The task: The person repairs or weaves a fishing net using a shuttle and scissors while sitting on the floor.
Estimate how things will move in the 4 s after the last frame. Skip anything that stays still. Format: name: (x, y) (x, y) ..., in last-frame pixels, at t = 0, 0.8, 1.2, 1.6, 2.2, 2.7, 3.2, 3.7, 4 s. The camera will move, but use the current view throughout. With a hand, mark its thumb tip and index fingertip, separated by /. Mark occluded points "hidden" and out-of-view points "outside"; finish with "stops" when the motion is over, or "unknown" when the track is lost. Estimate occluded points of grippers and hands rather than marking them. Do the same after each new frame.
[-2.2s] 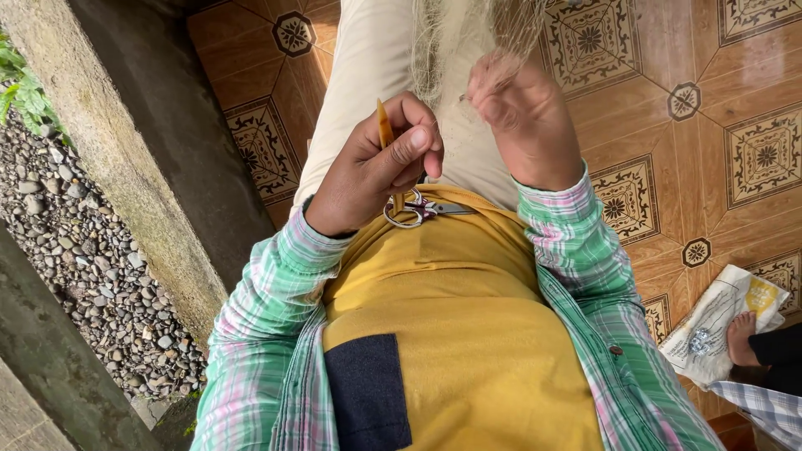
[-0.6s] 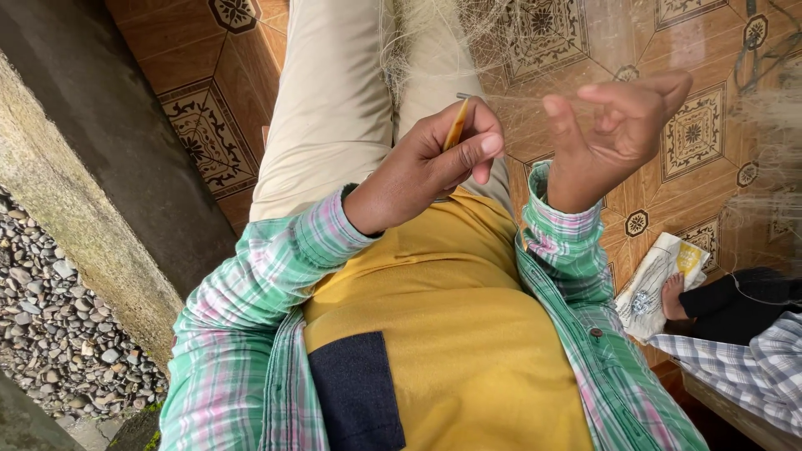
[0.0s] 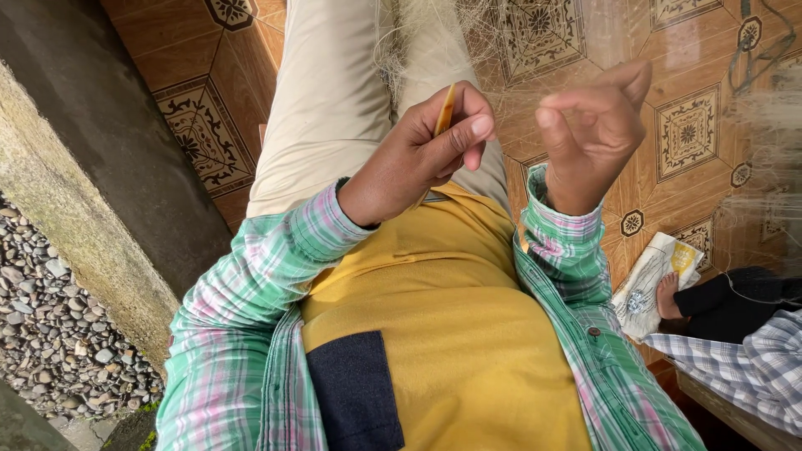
orange netting shuttle: (442, 123) (392, 87) (427, 187) (421, 173) (427, 195) (404, 195) (402, 198) (329, 192) (318, 192)
metal scissors: (434, 195) (434, 195) hidden hidden hidden hidden hidden (412, 198) (410, 198)
translucent fishing net: (508, 63) (507, 57) (504, 52) (504, 57) (501, 55) (503, 47) (511, 59) (494, 65) (507, 67)
left hand: (489, 121)/(478, 138) (454, 75)/(455, 54) (487, 166)/(511, 156) (491, 168)/(494, 153) (473, 180)/(474, 177) (471, 180)/(470, 178) (464, 182)/(467, 181) (386, 191)/(391, 194) (386, 197)/(389, 196)
right hand: (542, 103)/(549, 106) (547, 162)/(546, 156) (525, 175)/(520, 162) (515, 167)/(515, 158) (526, 148)/(525, 137) (518, 181)/(498, 169) (480, 185)/(479, 177) (481, 159)/(479, 155) (520, 163)/(524, 156)

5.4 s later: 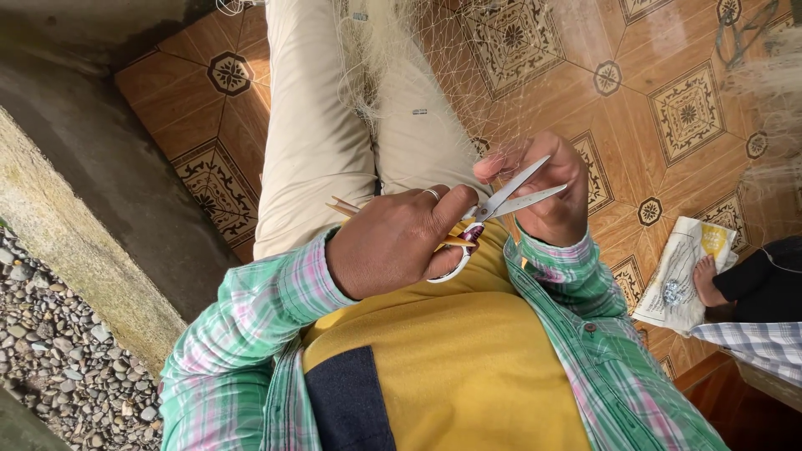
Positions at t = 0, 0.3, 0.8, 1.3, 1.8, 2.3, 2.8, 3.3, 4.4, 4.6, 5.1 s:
orange netting shuttle: (401, 225) (402, 224) (400, 223) (398, 224) (374, 225) (324, 224) (386, 145) (375, 117) (383, 136) (373, 136) (329, 119)
metal scissors: (484, 213) (483, 209) (478, 207) (478, 206) (455, 221) (398, 218) stops
translucent fishing net: (470, 75) (470, 75) (468, 74) (468, 75) (458, 76) (451, 62) (446, 55) (446, 55) (409, 46) (398, 48) (432, 62)
left hand: (462, 246)/(461, 208) (462, 240)/(461, 210) (454, 240)/(457, 211) (451, 239)/(459, 208) (426, 243)/(437, 212) (376, 209)/(381, 208) (430, 143)/(406, 124) (409, 101)/(406, 106) (424, 130)/(422, 135) (410, 129)/(411, 132) (361, 98)/(362, 108)
right hand: (522, 203)/(528, 182) (522, 200)/(527, 180) (518, 198)/(525, 182) (516, 197)/(524, 183) (502, 176)/(512, 164) (502, 108)/(514, 85) (505, 126)/(511, 122) (489, 149)/(491, 146) (475, 88)/(438, 60) (421, 112)/(429, 105) (547, 53)/(549, 55)

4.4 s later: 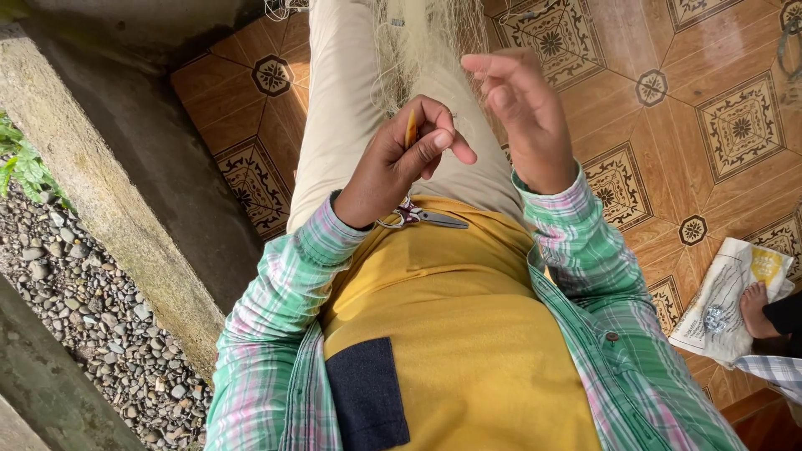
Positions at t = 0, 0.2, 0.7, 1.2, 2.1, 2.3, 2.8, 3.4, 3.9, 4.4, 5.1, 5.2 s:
orange netting shuttle: (410, 135) (400, 135) (360, 118) (381, 115) (423, 138) (427, 139) (437, 138) (422, 132) (433, 137) (432, 197) (399, 225) (408, 234)
translucent fishing net: (439, 50) (429, 53) (461, 66) (468, 66) (466, 65) (472, 68) (475, 63) (477, 73) (484, 77) (489, 71) stops
left hand: (449, 131)/(447, 136) (436, 129)/(436, 132) (390, 99)/(391, 108) (408, 102)/(411, 110) (434, 127)/(436, 126) (435, 128)/(440, 125) (432, 135)/(448, 122) (444, 120)/(444, 126) (457, 119)/(457, 119) (474, 209)/(468, 188) (452, 243)/(452, 231) (470, 257)/(467, 257)
right hand: (500, 91)/(468, 65) (448, 115)/(456, 108) (577, 59)/(578, 62) (565, 92)/(577, 107) (534, 88)/(547, 88) (533, 92)/(545, 98) (543, 84)/(544, 101) (567, 114)/(571, 95) (577, 96)/(575, 97) (614, 83)/(602, 84) (616, 86)/(596, 90) (612, 84)/(590, 92)

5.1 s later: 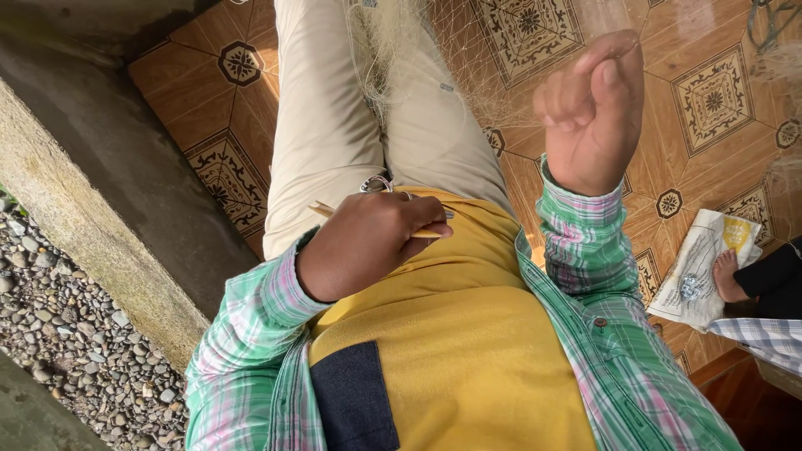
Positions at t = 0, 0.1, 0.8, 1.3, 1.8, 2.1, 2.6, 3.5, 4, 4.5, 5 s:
orange netting shuttle: (382, 222) (393, 232) (408, 141) (416, 135) (406, 144) (406, 148) (401, 147) (424, 163) (428, 156) (442, 155) (449, 153)
translucent fishing net: (474, 56) (471, 57) (453, 62) (448, 60) (455, 69) (458, 70) (461, 64) (443, 68) (451, 69) (463, 64) (463, 66)
left hand: (439, 237)/(438, 224) (459, 254)/(456, 252) (466, 133)/(472, 111) (489, 137)/(481, 120) (467, 137)/(460, 143) (460, 136)/(450, 142) (445, 134)/(436, 144) (457, 148)/(446, 148) (461, 140)/(452, 138) (474, 138)/(465, 135) (490, 133)/(478, 134)
right hand: (605, 65)/(583, 70) (600, 63)/(576, 72) (553, 96)/(537, 102) (523, 111)/(507, 117) (553, 95)/(536, 98) (550, 104)/(535, 107) (565, 96)/(552, 93) (561, 100)/(531, 119) (560, 101)/(528, 108) (547, 115)/(534, 98) (574, 99)/(548, 83)

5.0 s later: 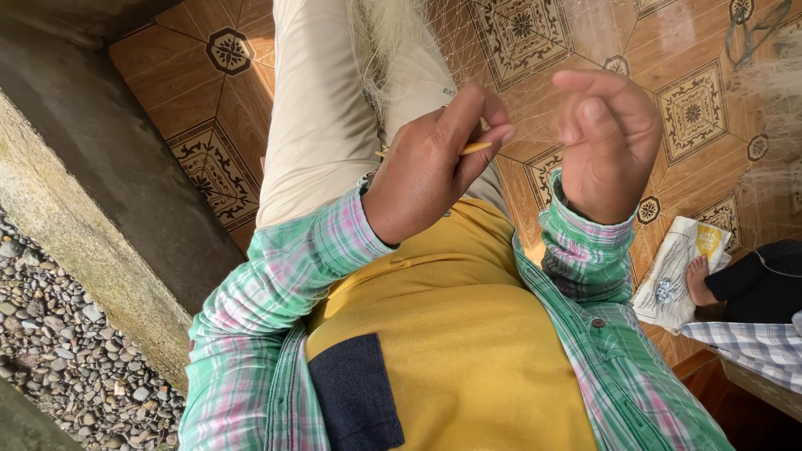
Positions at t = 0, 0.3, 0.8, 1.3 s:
orange netting shuttle: (461, 150) (472, 165) (450, 178) (446, 156)
left hand: (505, 132)/(492, 132) (519, 151)/(511, 143) (520, 158)/(536, 133) (522, 163)/(515, 158)
right hand: (587, 102)/(560, 84) (593, 109)/(559, 90) (565, 133)/(543, 109) (552, 142)/(538, 114)

